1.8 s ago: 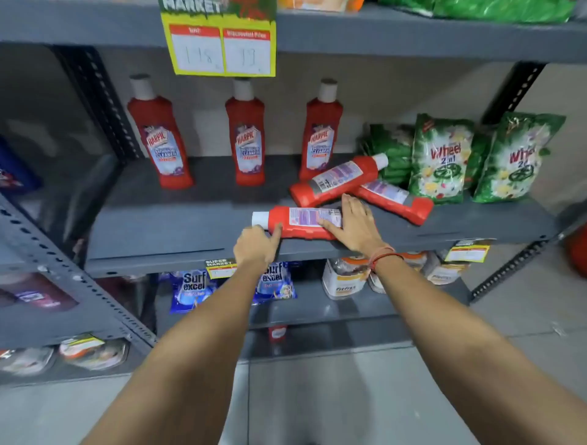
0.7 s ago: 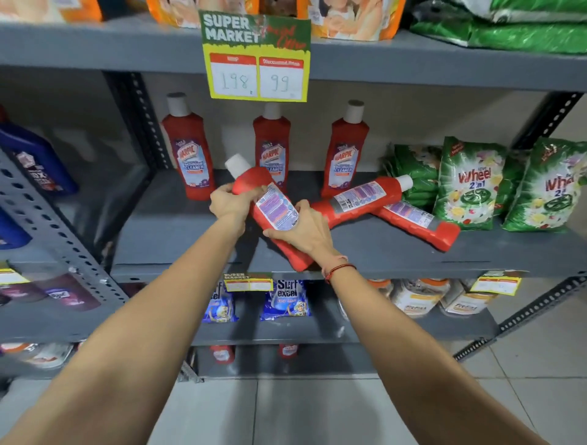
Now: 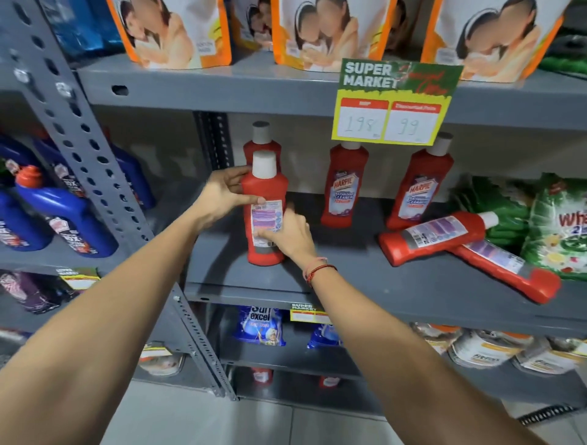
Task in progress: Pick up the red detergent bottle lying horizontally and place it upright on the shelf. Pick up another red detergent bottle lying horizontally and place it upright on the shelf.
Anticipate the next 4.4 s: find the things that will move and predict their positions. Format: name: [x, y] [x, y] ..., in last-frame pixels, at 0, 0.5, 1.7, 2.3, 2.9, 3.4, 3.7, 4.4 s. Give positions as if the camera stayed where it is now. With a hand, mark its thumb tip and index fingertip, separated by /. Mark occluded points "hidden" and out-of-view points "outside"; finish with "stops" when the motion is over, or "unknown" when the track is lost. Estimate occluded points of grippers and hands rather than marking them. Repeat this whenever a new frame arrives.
red Harpic detergent bottle: [265, 213] [260, 214] [248, 208] [251, 212] [249, 214] stops
red Harpic detergent bottle: [436, 236] [436, 236] [436, 236] [436, 236] [436, 236] [436, 236] [437, 236] [395, 221]
left hand: [260, 204]/[253, 173] [256, 206]/[245, 195] [251, 215]/[246, 208] [242, 237]/[245, 227] [235, 238]/[237, 232] [352, 244]/[352, 243] [405, 238]/[396, 226] [371, 240]/[366, 228]
right hand: [254, 232]/[280, 214] [261, 240]/[276, 219] [258, 243]/[274, 213] [244, 240]/[264, 223] [253, 245]/[264, 224] [403, 245]/[407, 247] [438, 229]/[441, 243] [394, 225]/[403, 215]

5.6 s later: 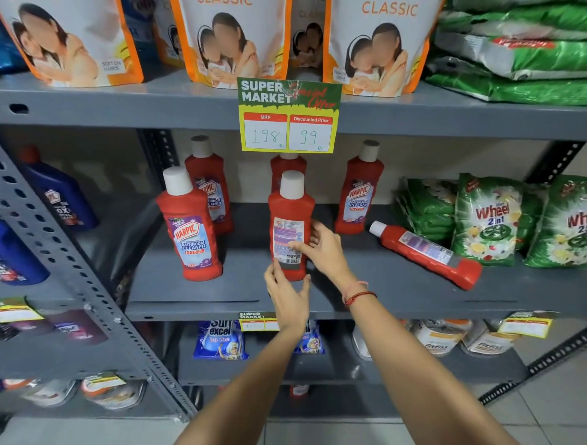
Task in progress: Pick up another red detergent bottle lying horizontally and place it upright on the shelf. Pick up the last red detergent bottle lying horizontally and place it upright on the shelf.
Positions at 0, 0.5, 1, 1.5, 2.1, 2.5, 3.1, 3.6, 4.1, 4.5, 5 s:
red Harpic detergent bottle: [427, 253] [427, 253] [427, 253] [427, 253] [426, 250] [420, 251] [421, 267] [401, 241] [382, 223] [382, 227] [377, 228]
left hand: [307, 275]/[278, 258] [305, 263]/[288, 246] [289, 268]/[284, 252] [283, 266]/[280, 254] [355, 261]/[351, 262] [383, 247]/[382, 249] [408, 251]/[390, 256] [393, 223]/[374, 214] [380, 218]/[363, 194] [379, 226]/[365, 211] [393, 275]/[362, 256]
right hand: [288, 245]/[298, 226] [294, 235]/[304, 221] [285, 239]/[303, 218] [280, 235]/[305, 223] [400, 250]/[410, 242] [429, 246]/[431, 243] [413, 266]/[423, 261] [396, 250]/[409, 234] [373, 242]/[385, 222] [374, 251]/[383, 228] [366, 238]/[385, 240]

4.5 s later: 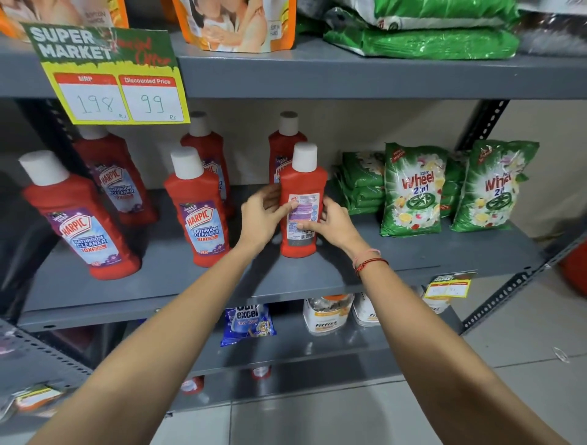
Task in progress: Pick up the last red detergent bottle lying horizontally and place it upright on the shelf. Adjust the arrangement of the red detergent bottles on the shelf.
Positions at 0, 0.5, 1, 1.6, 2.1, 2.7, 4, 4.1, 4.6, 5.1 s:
red Harpic detergent bottle: [200, 214] [200, 214] [200, 214] [200, 214] [200, 214] [200, 214] [200, 218] [198, 223] [194, 232] [194, 234]
red Harpic detergent bottle: [302, 205] [297, 205] [296, 204] [298, 204] [300, 209] [306, 227] stops
left hand: [296, 204]/[284, 189] [318, 253]/[289, 235] [294, 249]/[293, 233] [284, 249]/[280, 231] [291, 251]/[283, 234] [294, 271]/[287, 252] [197, 244]/[186, 222] [195, 249]/[185, 225] [194, 261]/[182, 237] [174, 269]/[166, 246]
right hand: [298, 229]/[309, 205] [286, 217]/[308, 217] [298, 225]/[314, 204] [296, 240]/[304, 221] [302, 251]/[305, 233] [304, 270]/[313, 251] [209, 261]/[222, 233] [208, 265]/[221, 236] [206, 277]/[220, 246] [207, 283]/[234, 255]

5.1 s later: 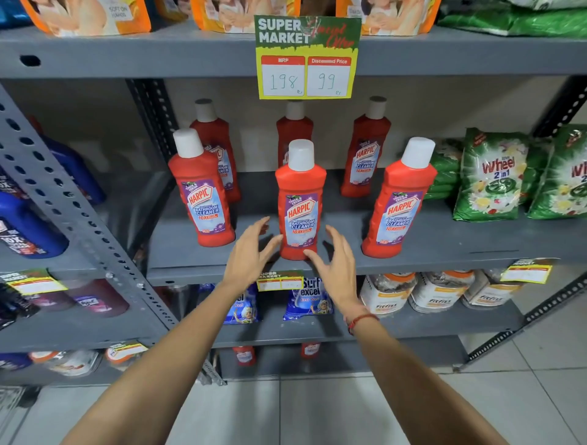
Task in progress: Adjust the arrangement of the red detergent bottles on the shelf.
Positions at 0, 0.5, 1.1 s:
left hand: [281, 236]/[268, 218] [190, 224]/[174, 210] [195, 218]/[197, 215]
right hand: [305, 251]/[326, 228] [216, 239]/[240, 204] [212, 232]/[224, 213]

